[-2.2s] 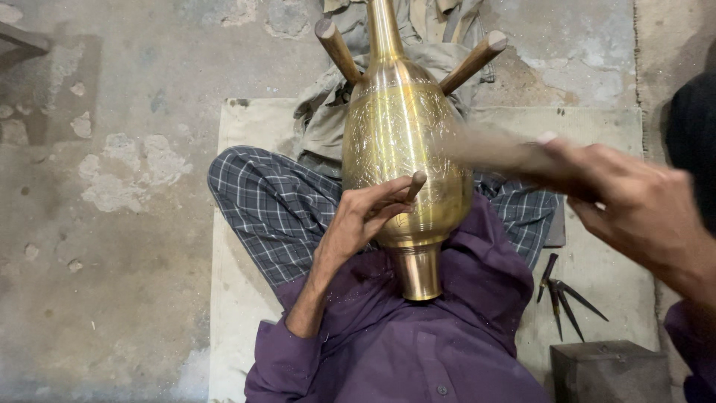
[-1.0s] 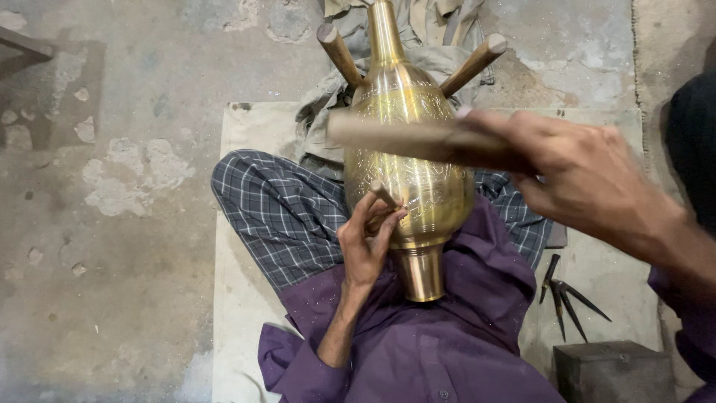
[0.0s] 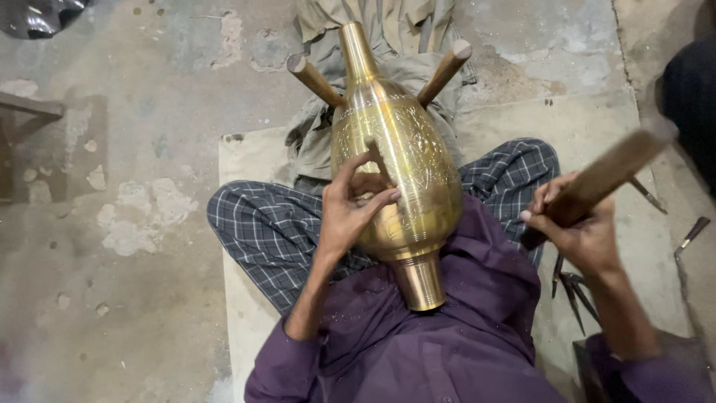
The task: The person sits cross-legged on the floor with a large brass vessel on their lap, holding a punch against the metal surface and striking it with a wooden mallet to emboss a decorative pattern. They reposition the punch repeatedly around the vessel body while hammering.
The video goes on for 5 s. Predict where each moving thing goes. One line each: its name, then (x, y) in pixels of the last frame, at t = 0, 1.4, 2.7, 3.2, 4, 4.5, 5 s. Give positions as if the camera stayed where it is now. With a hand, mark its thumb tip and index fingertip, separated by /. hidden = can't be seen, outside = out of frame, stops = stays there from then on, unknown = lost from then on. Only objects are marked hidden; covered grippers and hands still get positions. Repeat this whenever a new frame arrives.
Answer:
wooden mallet stick: (593, 185) (551, 167) (575, 239) (534, 215) (531, 172) (550, 184) (564, 194)
small engraving punch: (380, 165) (443, 178) (464, 210) (460, 195) (436, 176) (444, 182) (448, 187)
left hand: (393, 192)/(376, 154) (422, 199)/(444, 160) (435, 205)/(466, 198) (427, 204)/(461, 181) (422, 201)/(437, 160) (423, 206)/(443, 168) (422, 207)/(447, 172)
right hand: (525, 213)/(542, 198) (539, 225)/(554, 174) (519, 240)/(538, 215) (529, 239)/(544, 203) (560, 208)/(564, 159) (551, 217)/(567, 170) (547, 240)/(552, 194)

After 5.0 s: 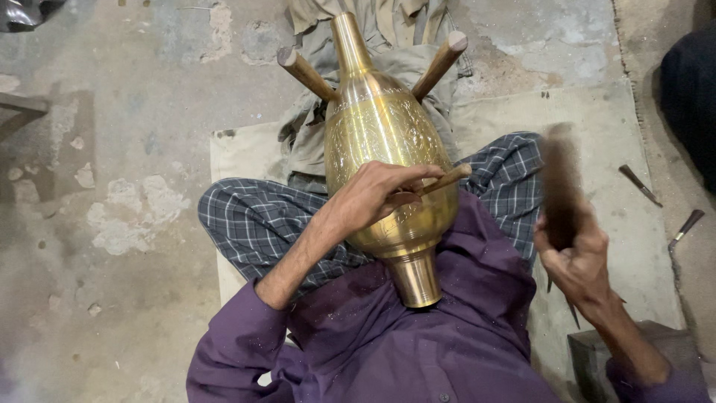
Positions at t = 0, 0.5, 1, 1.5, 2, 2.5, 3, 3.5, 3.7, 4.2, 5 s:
wooden mallet stick: (560, 188) (556, 195) (518, 170) (568, 168) (537, 207) (502, 224) (512, 241) (571, 201) (541, 165) (528, 143) (532, 171)
small engraving punch: (444, 181) (439, 169) (446, 177) (452, 185) (461, 200) (453, 213) (456, 226) (421, 158) (427, 165) (436, 172) (441, 175)
left hand: (418, 202)/(443, 167) (423, 197)/(436, 156) (424, 202)/(446, 164) (421, 203)/(451, 169) (428, 203)/(459, 188) (433, 205)/(458, 203) (429, 212)/(452, 211) (416, 193)/(419, 149) (419, 196)/(427, 157) (420, 198)/(432, 158) (420, 199)/(438, 163)
right hand: (543, 234)/(548, 188) (516, 231)/(547, 198) (499, 225)/(513, 203) (520, 225)/(540, 209) (511, 232)/(526, 221) (504, 231)/(520, 220) (508, 223)/(516, 222) (496, 229)/(516, 215) (494, 222)/(502, 217) (530, 204)/(552, 156) (538, 206)/(544, 157)

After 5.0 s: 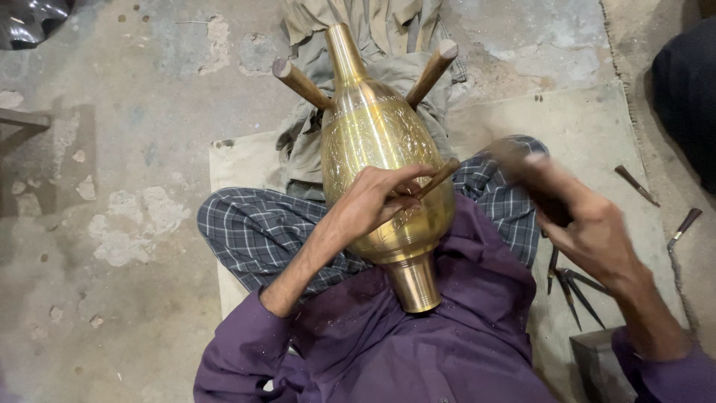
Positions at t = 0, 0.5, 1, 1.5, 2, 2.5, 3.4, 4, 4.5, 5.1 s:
wooden mallet stick: (528, 174) (502, 180) (507, 184) (511, 195) (527, 204) (531, 198) (558, 186) (518, 164) (529, 126) (484, 130)
small engraving punch: (437, 180) (439, 185) (444, 188) (442, 194) (447, 202) (440, 184) (443, 194) (424, 181) (389, 178) (375, 192)
left hand: (418, 204)/(434, 168) (420, 208)/(438, 170) (418, 210)/(442, 174) (416, 214)/(444, 179) (417, 208)/(447, 189) (414, 208)/(438, 179) (415, 213)/(441, 182) (407, 207)/(417, 171) (399, 202)/(383, 173) (395, 205)/(367, 182)
right hand: (535, 209)/(540, 160) (540, 214)/(539, 172) (539, 223)/(538, 190) (539, 230)/(546, 193) (530, 232)/(547, 204) (526, 228)/(543, 199) (538, 222)/(545, 181) (550, 185)/(546, 142) (537, 137)/(492, 101) (498, 138)/(443, 112)

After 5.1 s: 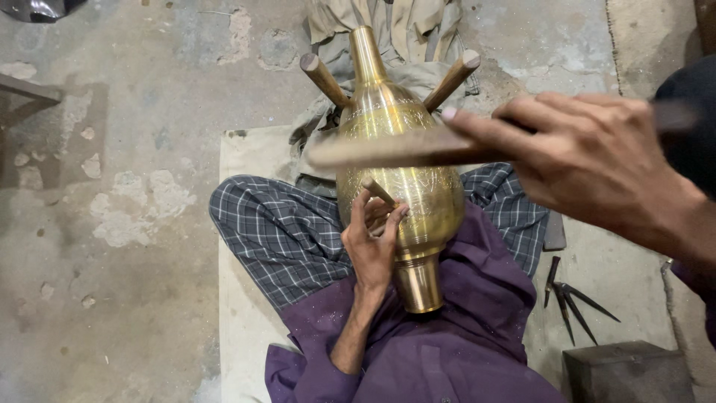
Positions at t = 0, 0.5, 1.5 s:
wooden mallet stick: (498, 140) (537, 142) (513, 145)
right hand: (511, 149)/(460, 119) (523, 154)/(470, 132) (520, 153)/(474, 127)

